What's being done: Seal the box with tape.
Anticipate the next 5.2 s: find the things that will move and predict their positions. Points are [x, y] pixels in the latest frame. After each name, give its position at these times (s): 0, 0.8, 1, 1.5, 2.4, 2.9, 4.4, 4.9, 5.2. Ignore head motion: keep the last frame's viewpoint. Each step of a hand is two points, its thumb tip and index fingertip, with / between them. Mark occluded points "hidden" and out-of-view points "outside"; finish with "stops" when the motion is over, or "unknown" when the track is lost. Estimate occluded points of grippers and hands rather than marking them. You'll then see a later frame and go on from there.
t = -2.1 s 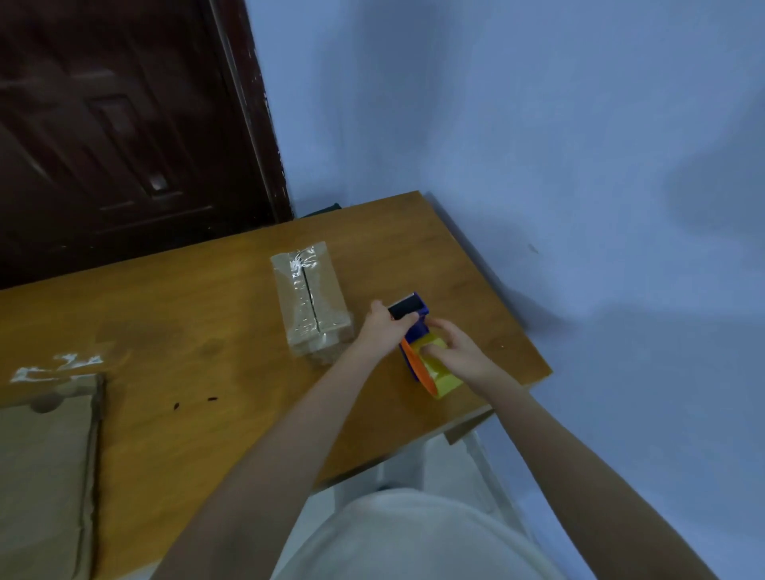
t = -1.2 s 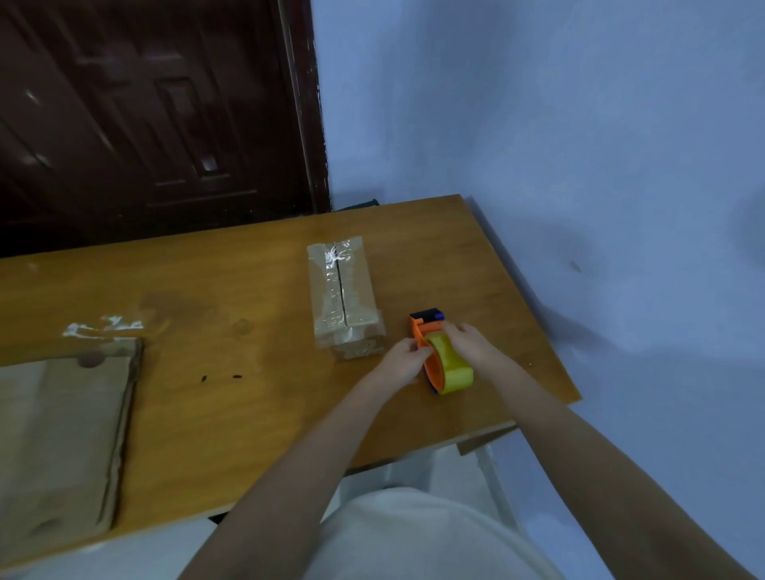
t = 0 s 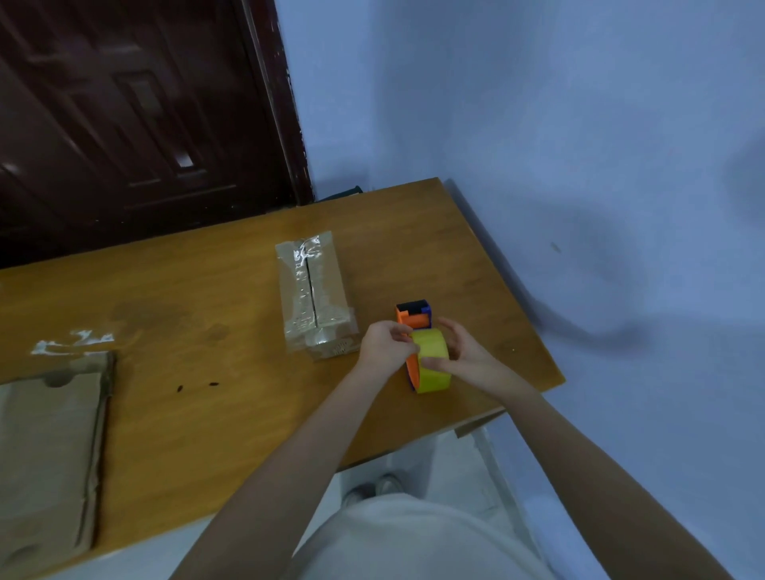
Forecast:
blue and orange tape dispenser with yellow roll: [423, 349] [437, 380] [443, 380] [442, 382] [440, 383] [444, 384] [446, 391] [456, 392] [455, 393]
left hand: [418, 346]/[410, 334] [435, 387]/[432, 367] [437, 396]/[438, 381] [435, 387]/[435, 388] [440, 391]/[439, 370] [441, 377]/[436, 376] [450, 371]/[437, 366] [451, 359]/[436, 359] [437, 348]/[422, 349]
right hand: [419, 361]/[435, 322] [442, 401]/[441, 366] [436, 398]/[436, 365] [432, 400]/[436, 362] [432, 398]/[435, 366] [432, 398]/[436, 364] [434, 405]/[445, 369] [448, 414]/[466, 376] [449, 419]/[463, 389]

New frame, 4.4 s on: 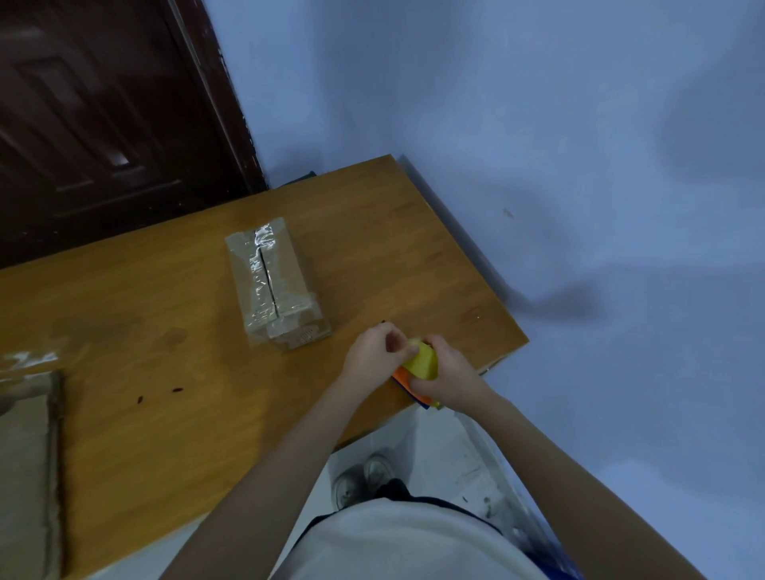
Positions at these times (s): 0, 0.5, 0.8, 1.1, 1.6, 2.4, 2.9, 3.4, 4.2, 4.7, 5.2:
blue and orange tape dispenser with yellow roll: [416, 365] [426, 364] [424, 366] [426, 363] [426, 365] [430, 356] [431, 356] [425, 346] [382, 303] [401, 311] [401, 311]
small cardboard box: [275, 283] [275, 283] [275, 283] [275, 283] [275, 283] [275, 283] [275, 283] [275, 283] [275, 283] [278, 286] [286, 303]
left hand: [418, 345]/[405, 342] [417, 333]/[403, 335] [404, 324]/[390, 327] [389, 323]/[380, 325] [387, 316]/[369, 318] [398, 303]/[393, 312] [395, 300]/[384, 310] [382, 289]/[380, 293] [295, 322]/[307, 317] [261, 333]/[241, 313] [255, 360]/[246, 335]
right hand: [406, 379]/[413, 344] [420, 386]/[434, 348] [422, 391]/[432, 360] [423, 387]/[437, 352] [424, 387]/[434, 353] [436, 384]/[439, 346] [434, 382]/[442, 346] [422, 362]/[436, 334] [373, 299]/[390, 273] [319, 319]/[313, 290] [334, 333]/[326, 317]

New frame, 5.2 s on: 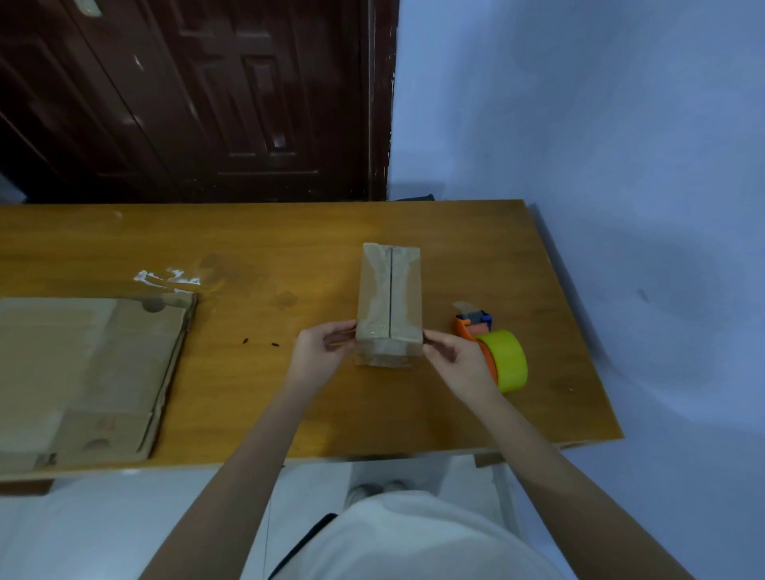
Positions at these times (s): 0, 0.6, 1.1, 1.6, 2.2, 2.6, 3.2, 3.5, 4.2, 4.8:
small cardboard box: [390, 305] [389, 305] [388, 308] [385, 306] [389, 306] [390, 306] [389, 307] [390, 308] [392, 320] [383, 323]
left hand: [351, 344]/[350, 320] [369, 347]/[356, 328] [368, 349]/[355, 332] [352, 330]/[354, 310] [376, 349]/[370, 320] [382, 373]/[375, 322] [367, 344]/[376, 307] [349, 347]/[377, 310] [365, 345]/[375, 333] [372, 264]/[360, 261]
right hand: [426, 348]/[423, 330] [417, 346]/[420, 328] [415, 345]/[419, 328] [433, 332]/[426, 308] [399, 351]/[412, 328] [399, 352]/[408, 328] [411, 349]/[407, 328] [418, 346]/[405, 328] [426, 353]/[405, 344] [407, 271]/[421, 263]

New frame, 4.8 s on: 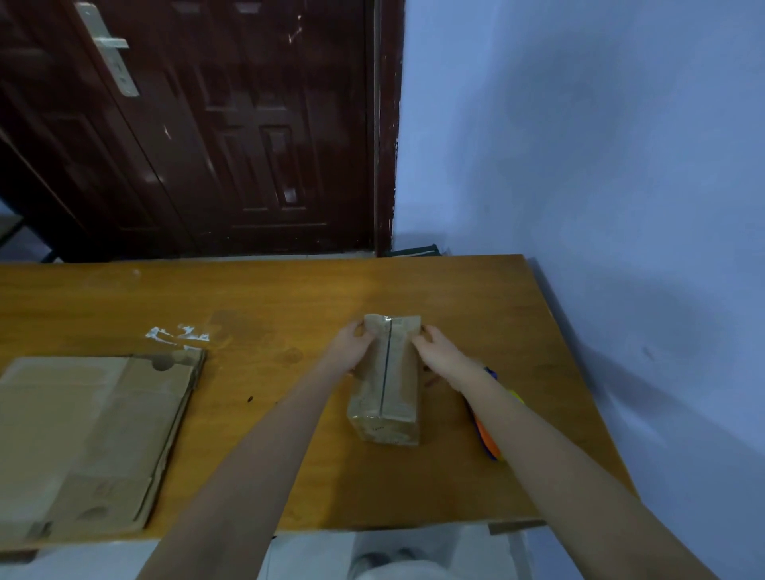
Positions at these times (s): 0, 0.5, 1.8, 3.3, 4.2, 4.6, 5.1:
small cardboard box: [387, 380] [392, 376] [354, 412] [387, 333] [375, 364] [378, 360] [403, 356]
left hand: [376, 324]/[364, 319] [365, 336]/[361, 320] [360, 335]/[322, 353] [353, 353]/[365, 385] [375, 378]/[357, 351] [376, 374]/[353, 354] [373, 370]/[350, 348]
right hand: [410, 330]/[424, 321] [408, 340]/[423, 320] [363, 369]/[369, 341] [388, 341]/[419, 327] [404, 388]/[414, 368] [417, 374]/[429, 352] [481, 445]/[528, 400]

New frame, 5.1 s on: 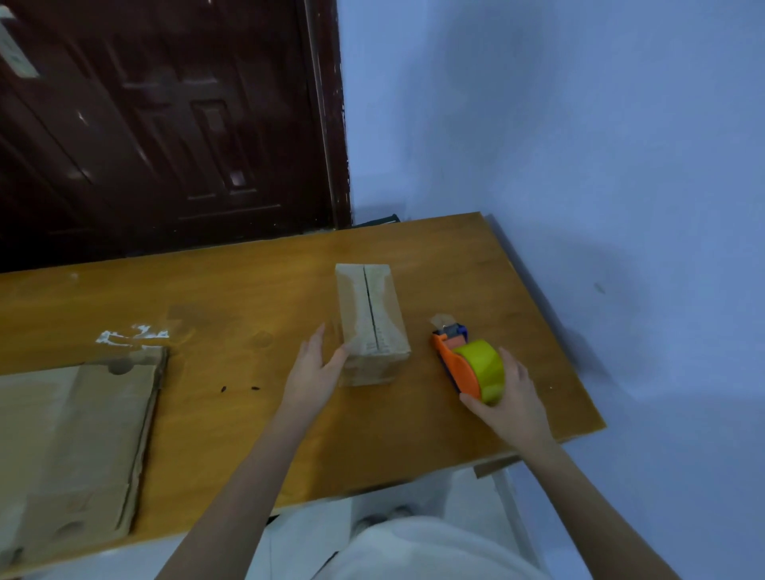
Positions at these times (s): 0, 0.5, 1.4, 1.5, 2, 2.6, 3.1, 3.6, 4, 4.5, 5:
blue and orange tape dispenser with yellow roll: [470, 364] [472, 362] [508, 303] [497, 294] [444, 319] [448, 307] [448, 302] [452, 305] [454, 313] [438, 318] [460, 313]
left hand: [347, 340]/[321, 321] [378, 330]/[366, 304] [490, 325]/[486, 315] [487, 305]/[487, 299] [454, 263]/[458, 282] [385, 313]/[411, 338] [382, 326]/[396, 337] [376, 320]/[393, 321] [374, 332]/[385, 331] [354, 327]/[366, 351] [325, 336]/[326, 366]
right hand: [459, 395]/[498, 347] [467, 390]/[490, 374] [480, 351]/[500, 306] [468, 335]/[510, 282] [421, 348]/[426, 293] [439, 314]/[480, 268] [437, 304]/[491, 272] [437, 304]/[495, 279] [439, 308]/[497, 286] [421, 309]/[475, 289] [439, 306]/[497, 289]

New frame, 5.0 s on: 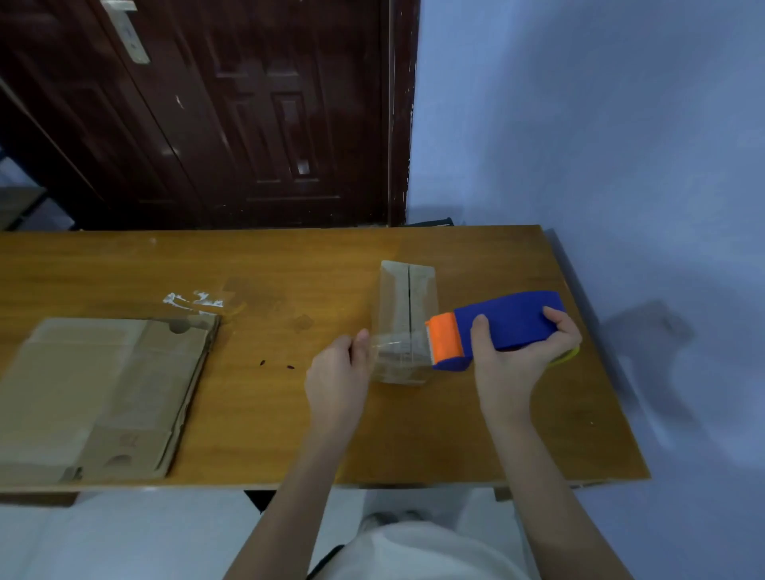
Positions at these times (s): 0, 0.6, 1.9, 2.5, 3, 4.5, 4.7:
blue and orange tape dispenser with yellow roll: [500, 328] [475, 332] [445, 323] [443, 323] [455, 331] [488, 341] [486, 339]
left hand: [360, 328]/[358, 358] [360, 323]/[353, 349] [362, 344]/[364, 364] [383, 358]/[357, 344] [379, 391]/[385, 354] [385, 393]/[390, 353] [387, 386]/[390, 353]
right hand: [479, 317]/[544, 308] [430, 329]/[474, 309] [400, 330]/[413, 318] [399, 329]/[414, 310] [415, 328]/[440, 310] [457, 336]/[483, 318] [455, 336]/[481, 316]

